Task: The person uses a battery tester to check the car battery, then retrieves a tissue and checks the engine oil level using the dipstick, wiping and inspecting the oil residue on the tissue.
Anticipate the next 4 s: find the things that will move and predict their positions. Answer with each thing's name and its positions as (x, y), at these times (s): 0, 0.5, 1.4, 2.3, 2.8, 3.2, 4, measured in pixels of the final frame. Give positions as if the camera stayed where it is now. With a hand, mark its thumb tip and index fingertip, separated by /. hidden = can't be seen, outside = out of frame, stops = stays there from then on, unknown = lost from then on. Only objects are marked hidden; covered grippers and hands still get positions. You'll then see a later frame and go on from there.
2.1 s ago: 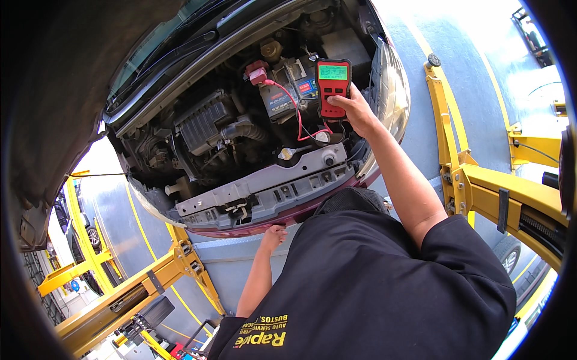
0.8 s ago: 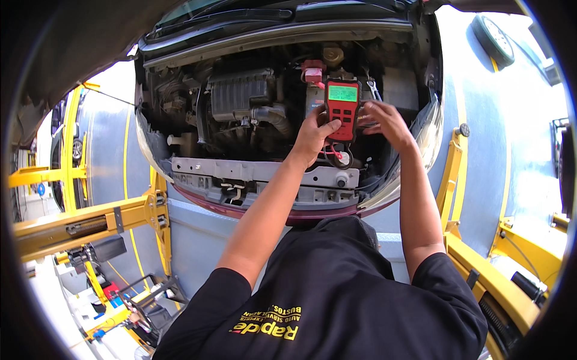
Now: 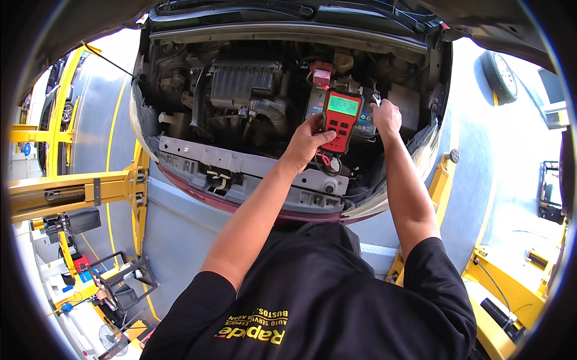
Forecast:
red battery tester with clamp leads: (340, 121) (325, 130) (284, 133) (280, 134) (271, 149) (233, 184) (201, 256)
red battery terminal cover: (321, 73) (321, 73) (321, 73) (321, 73) (321, 73) (320, 75) (310, 84)
left hand: (336, 134)/(333, 117) (308, 115)/(332, 117) (269, 122)/(290, 127) (268, 122)/(290, 127) (272, 142)/(298, 134) (224, 173)/(250, 176) (189, 254)/(204, 245)
right hand: (372, 105)/(381, 108) (333, 134)/(330, 125) (327, 94)/(339, 100) (329, 79)/(342, 88) (295, 152)/(292, 142) (317, 92)/(325, 73) (287, 140)/(294, 138)

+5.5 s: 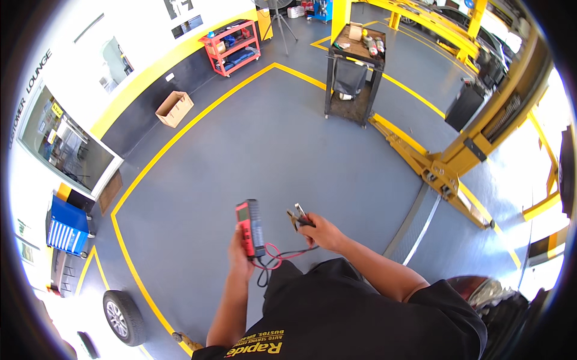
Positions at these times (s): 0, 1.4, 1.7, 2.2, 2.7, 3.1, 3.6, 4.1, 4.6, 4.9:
red battery tester with clamp leads: (250, 229) (234, 69) (235, 47) (241, 29) (219, 31) (219, 40) (218, 31) stops
green, black and beige rag: hidden (358, 61) (372, 57) (318, 47) (286, 24) (275, 21) (237, 21) (240, 28) stops
left hand: (236, 227)/(249, 228) (229, 67)/(235, 69) (232, 45)/(237, 48) (240, 26)/(241, 30) (218, 29)/(219, 31) (218, 37)/(217, 43) (227, 24)/(228, 27) (237, 27)/(239, 27) (234, 26)/(232, 31) (232, 24)/(233, 25)
right hand: (300, 230)/(302, 230) (356, 63)/(360, 63) (374, 50)/(382, 55) (319, 43)/(320, 47) (288, 20)/(287, 23) (276, 19)/(274, 22) (235, 19)/(236, 22) (244, 31)/(244, 32) stops

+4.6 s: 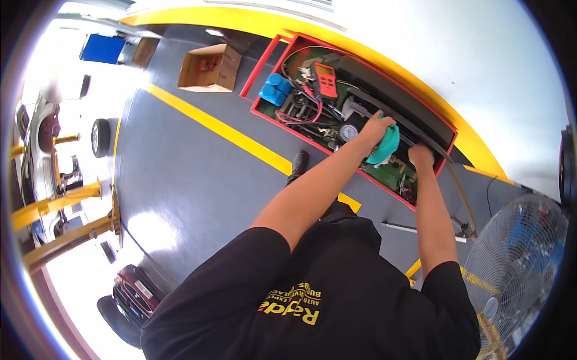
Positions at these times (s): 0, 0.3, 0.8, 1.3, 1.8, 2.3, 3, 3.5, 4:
green, black and beige rag: (384, 145) (387, 140) (393, 141) (280, 216) (236, 241) (195, 189) (132, 159) (132, 90) (135, 73)
steel vernier caliper: (362, 112) (362, 112) (362, 112) (354, 107) (365, 115) (273, 146) (115, 115) (107, 90) (124, 73)
black ridged panel: (401, 121) (396, 117) (401, 115) (389, 119) stops
left hand: (391, 121)/(383, 113) (395, 116)/(395, 119) (398, 113)/(396, 115) (287, 190)/(299, 181) (218, 216)/(240, 216) (181, 187)/(189, 176) (124, 153)/(130, 138) (121, 92)/(132, 78) (126, 71)/(134, 63)
right hand: (413, 149)/(418, 148) (410, 157)/(420, 143) (374, 132)/(379, 121) (360, 113)/(366, 99) (367, 118)/(370, 115) (298, 141)/(307, 148) (143, 113)/(149, 111) (132, 105)/(128, 94) (128, 72)/(134, 69)

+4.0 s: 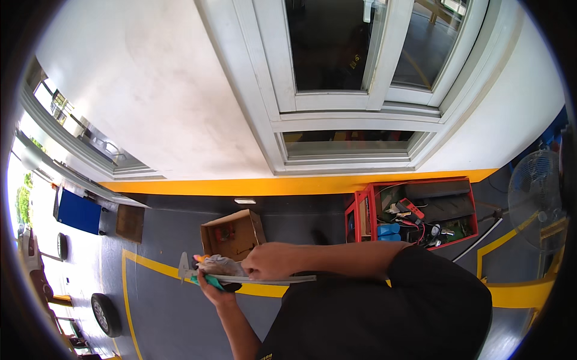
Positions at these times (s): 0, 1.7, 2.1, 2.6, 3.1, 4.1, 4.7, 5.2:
green, black and beige rag: (216, 271) (196, 295) (194, 313) (196, 290) (187, 276) (229, 213) (232, 218) (232, 236)
steel vernier caliper: (239, 280) (217, 307) (207, 322) (204, 300) (201, 279) (203, 251) (228, 287) (239, 291)
white-framed sliding window: (331, 45) (426, 78) (428, 91) (432, 93) (428, 79) (388, 45) stops
left hand: (199, 270)/(204, 258) (184, 293)/(187, 291) (178, 302)/(185, 299) (176, 284)/(184, 280) (161, 254)/(173, 262) (193, 246)/(195, 247) (213, 267)/(199, 261) (226, 273)/(205, 268)
right hand: (254, 278)/(257, 272) (471, 99)/(476, 105) (471, 104)/(476, 111) (468, 106)/(475, 113) (468, 99)/(474, 106) (240, 212)/(236, 212) (229, 204)/(218, 198) (226, 225)/(223, 220)

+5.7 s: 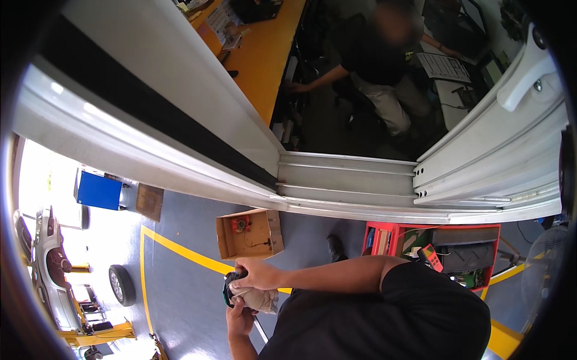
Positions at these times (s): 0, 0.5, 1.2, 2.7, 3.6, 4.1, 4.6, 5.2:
green, black and beige rag: (250, 292) (245, 296) (250, 292) (249, 297) (242, 348) outside outside outside
steel vernier caliper: (258, 326) (257, 327) (260, 326) (274, 335) outside outside outside outside
white tissue: hidden (319, 109) (357, 70) (490, 208) (181, 184) (145, 177) (156, 359) outside
left hand: (233, 299)/(240, 288) (235, 302)/(236, 288) (246, 298)/(247, 285) (248, 303)/(250, 287) (245, 352)/(238, 343) outside outside outside
right hand: (234, 286)/(240, 276) (308, 253)/(307, 246) (363, 79)/(361, 57) (356, 167)/(354, 150) (190, 227)/(192, 220) (134, 211)/(137, 205) outside outside

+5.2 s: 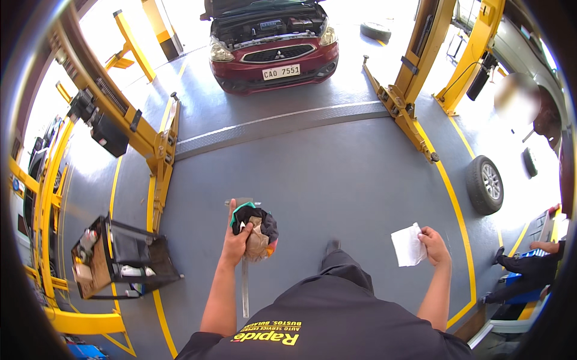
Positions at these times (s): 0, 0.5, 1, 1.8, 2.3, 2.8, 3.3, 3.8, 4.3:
green, black and beige rag: (255, 231) (256, 107) (278, 39) (293, 31) (287, 37) stops
steel vernier caliper: (245, 268) (258, 133) (265, 41) (299, 21) (292, 20) (293, 28) (291, 35) (290, 43) (289, 47)
white tissue: (408, 246) (366, 89) (331, 44) (308, 27) (311, 21) (310, 31) (309, 38) (310, 36) (315, 34)
left hand: (251, 225)/(235, 202) (255, 102)/(239, 100) (280, 35)/(273, 35) (293, 29)/(295, 32) (289, 34)/(290, 38) (287, 37)/(286, 37) (284, 41)/(284, 41) stops
right hand: (418, 235)/(415, 234) (366, 84)/(365, 87) (331, 41)/(330, 42) (304, 27)/(307, 29) (308, 21)/(311, 25) (306, 31)/(308, 34) (305, 37)/(307, 40) (310, 35)/(312, 37) (317, 32)/(317, 35)

